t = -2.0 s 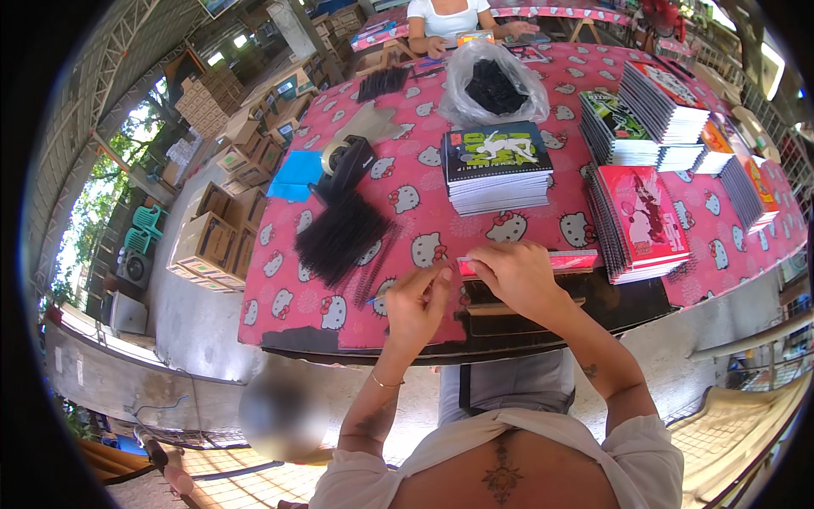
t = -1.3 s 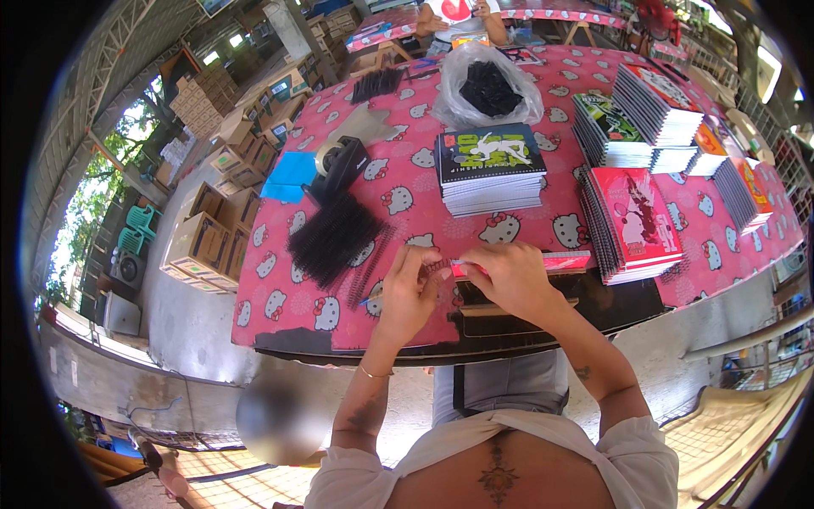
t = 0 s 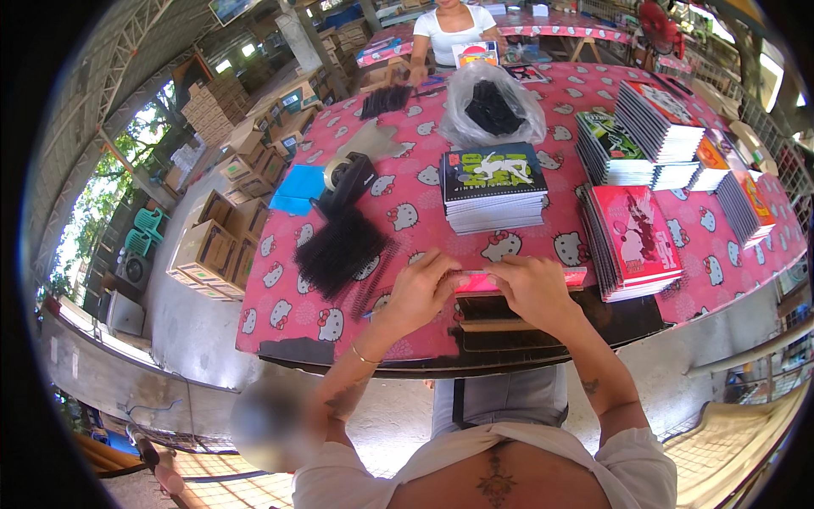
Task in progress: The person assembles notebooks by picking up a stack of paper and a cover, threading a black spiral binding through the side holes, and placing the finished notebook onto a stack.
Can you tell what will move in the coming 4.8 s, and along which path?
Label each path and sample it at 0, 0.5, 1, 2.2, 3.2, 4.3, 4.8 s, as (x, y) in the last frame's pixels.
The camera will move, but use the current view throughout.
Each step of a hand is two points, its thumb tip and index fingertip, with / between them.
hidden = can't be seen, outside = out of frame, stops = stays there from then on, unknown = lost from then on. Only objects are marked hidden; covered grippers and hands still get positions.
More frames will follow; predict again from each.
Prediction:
pink cover notebook: (519, 280) (518, 280) (512, 279) (498, 283) stops
black spiral coil: (426, 271) (437, 276) (462, 267) (486, 273) (496, 280) stops
left hand: (458, 285)/(458, 266) (499, 328)/(472, 284) (508, 295)/(478, 246) (523, 294)/(494, 241) (501, 289)/(501, 277) (500, 286)/(498, 273) (522, 313)/(496, 264)
right hand: (496, 279)/(489, 271) (514, 284)/(506, 271) (529, 283)/(517, 266) (529, 288)/(531, 274) (526, 295)/(521, 282) (527, 294)/(520, 279) (527, 291)/(524, 274)

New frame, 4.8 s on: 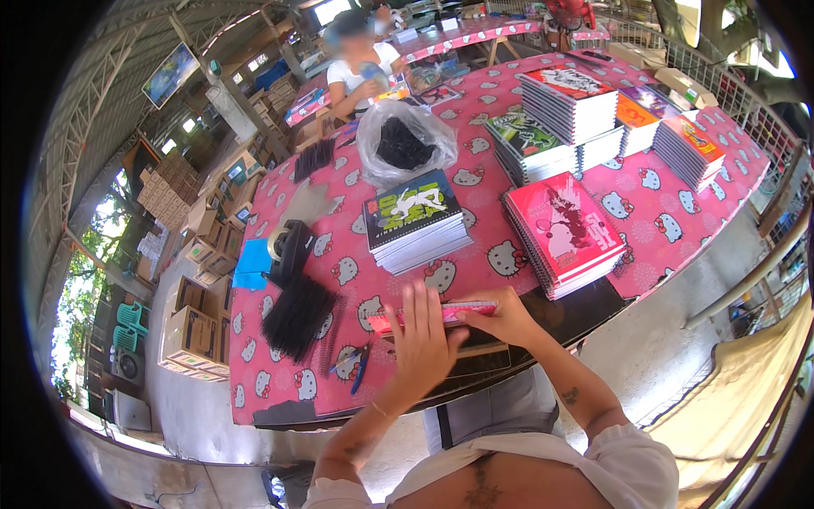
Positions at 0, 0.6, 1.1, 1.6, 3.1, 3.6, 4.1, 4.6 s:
pink cover notebook: (434, 317) (428, 318) (432, 316) (429, 318) (425, 317) (432, 316) (562, 219) (563, 221)
black spiral coil: (429, 309) (424, 310) (426, 311) (427, 313) (426, 311) (432, 311) (522, 232) (531, 239)
left hand: (464, 337)/(424, 299) (486, 353)/(451, 311) (473, 328)/(447, 292) (454, 320)/(444, 300) (473, 313)/(463, 290) (462, 313)/(454, 302) (521, 251)/(539, 243) (542, 176)/(530, 173)
right hand: (460, 316)/(453, 301) (460, 321)/(453, 304) (460, 318)/(454, 299) (469, 315)/(463, 302) (479, 311)/(473, 289) (478, 298)/(481, 287) (602, 252)/(609, 225) (582, 251)/(593, 235)

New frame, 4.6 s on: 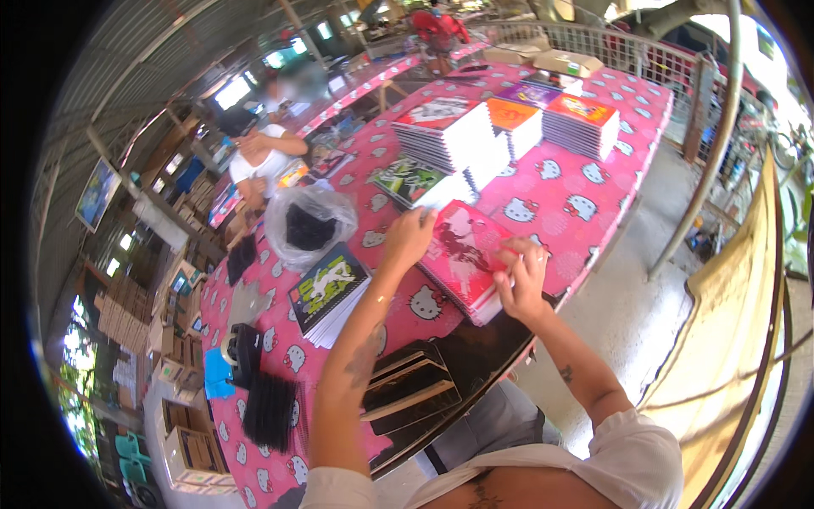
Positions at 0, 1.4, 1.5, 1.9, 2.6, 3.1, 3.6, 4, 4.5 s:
navy and green cover notebook: (328, 285) (373, 355) (374, 366) (408, 358) (397, 361) (395, 362) (392, 365) (393, 370) (396, 362)
black spiral coil: hidden hidden hidden hidden (329, 411) (334, 408) (331, 402) (341, 395) (347, 383)
left hand: (437, 213)/(427, 213) (359, 357)/(364, 343) (355, 372)/(358, 362) (343, 391)/(343, 382) (341, 408)/(334, 394) (346, 402)/(335, 397) (346, 397)/(336, 385) (351, 394)/(340, 385) (384, 387)/(349, 369)
right hand: (491, 271)/(497, 253) (416, 365)/(411, 345) (413, 368)/(405, 332) (428, 360)/(420, 319) (355, 388)/(347, 382) (353, 391)/(350, 385) (358, 391)/(348, 385) (367, 387)/(354, 383) (365, 373)/(358, 370)

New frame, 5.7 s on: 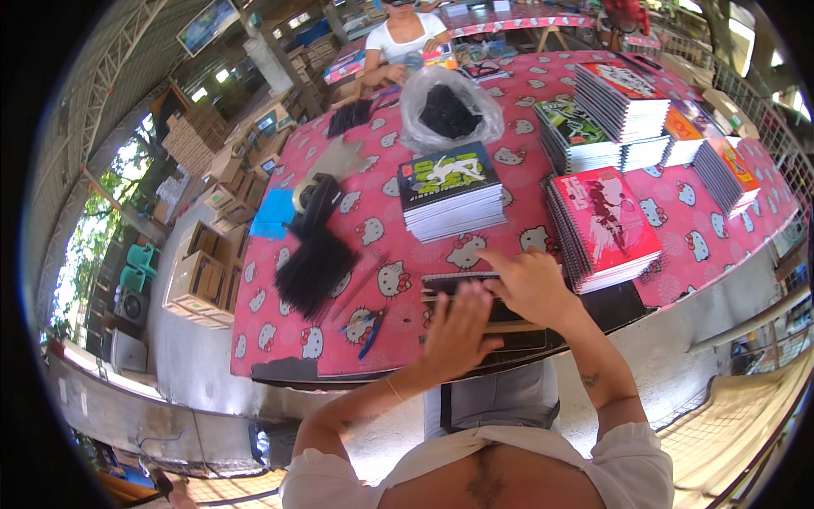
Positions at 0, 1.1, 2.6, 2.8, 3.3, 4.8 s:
navy and green cover notebook: (491, 286) (456, 292) (448, 289) (451, 288) (483, 235) (612, 216)
navy and green cover notebook: (449, 176) (449, 176) (449, 176) (449, 176) (449, 176) (470, 186)
black spiral coil: (458, 276) (458, 280) (448, 278) (451, 277) (444, 229) (606, 220)
left hand: (501, 336)/(487, 287) (498, 299)/(475, 248) (497, 287)/(493, 275) (499, 287)/(494, 276) (477, 256)/(471, 224) (439, 178)/(439, 166)
right hand: (492, 278)/(485, 255) (505, 294)/(501, 279) (512, 284)/(509, 271) (514, 280)/(512, 276) (495, 328)/(522, 274) (519, 263)/(558, 213)

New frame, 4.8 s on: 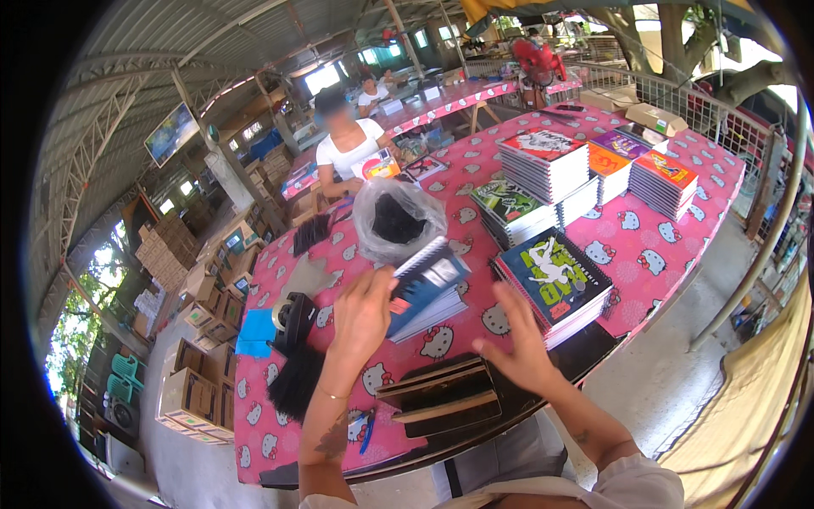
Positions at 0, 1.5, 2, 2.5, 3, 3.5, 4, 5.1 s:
navy and green cover notebook: (420, 288) (450, 367) (451, 364) (452, 364) (451, 364) (453, 364) (455, 363) (448, 368)
black spiral coil: hidden (377, 392) (382, 382) (384, 381) (382, 380) (380, 380) (389, 376) (409, 372)
left hand: (391, 287)/(389, 277) (385, 395)/(383, 384) (389, 380)/(385, 372) (394, 383)/(389, 375) (394, 383)/(390, 369) (390, 381)/(388, 371) (406, 381)/(401, 363) (455, 392)/(422, 353)
right hand: (477, 343)/(498, 291) (411, 380)/(407, 372) (408, 376)/(406, 372) (405, 378)/(405, 375) (406, 376)/(403, 368) (400, 380)/(399, 371) (435, 371)/(432, 364) (453, 364)/(447, 358)

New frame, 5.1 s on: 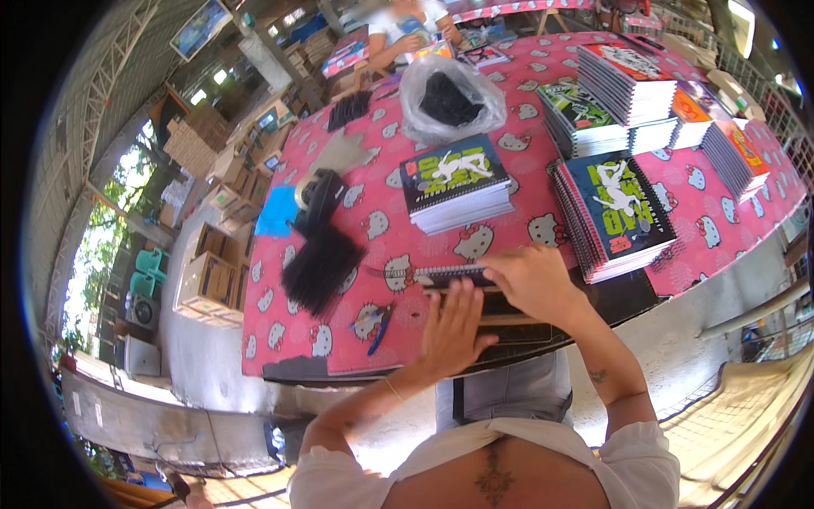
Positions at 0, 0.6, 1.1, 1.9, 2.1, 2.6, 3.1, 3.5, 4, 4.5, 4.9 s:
navy and green cover notebook: (483, 276) (480, 279) (471, 280) (466, 279) (462, 281) (466, 284) (600, 219) (619, 199) (615, 197) (607, 205) (607, 205)
navy and green cover notebook: (454, 171) (454, 171) (454, 171) (454, 171) (454, 171) (454, 171) (454, 171) (454, 171) (454, 171) (448, 170) (493, 174)
black spiral coil: (439, 271) (478, 274) (476, 272) (468, 270) (465, 271) (467, 276) (565, 235) (583, 208) (583, 209) (577, 214) (577, 214)
left hand: (484, 304)/(458, 253) (490, 315)/(475, 280) (494, 300)/(463, 251) (526, 295)/(497, 237) (525, 317)/(508, 266) (516, 278)/(509, 269) (542, 217)/(557, 199) (588, 236)/(605, 229) (594, 186)/(571, 188) (472, 194)/(461, 169) (445, 168)/(452, 148)
right hand: (491, 273)/(486, 264) (518, 287)/(521, 237) (500, 284)/(499, 269) (514, 287)/(511, 268) (512, 289)/(508, 267) (534, 273)/(528, 267) (651, 231)/(679, 195) (648, 249)/(661, 201) (642, 174)/(636, 163) (611, 234)/(626, 174) (571, 261)/(588, 198)

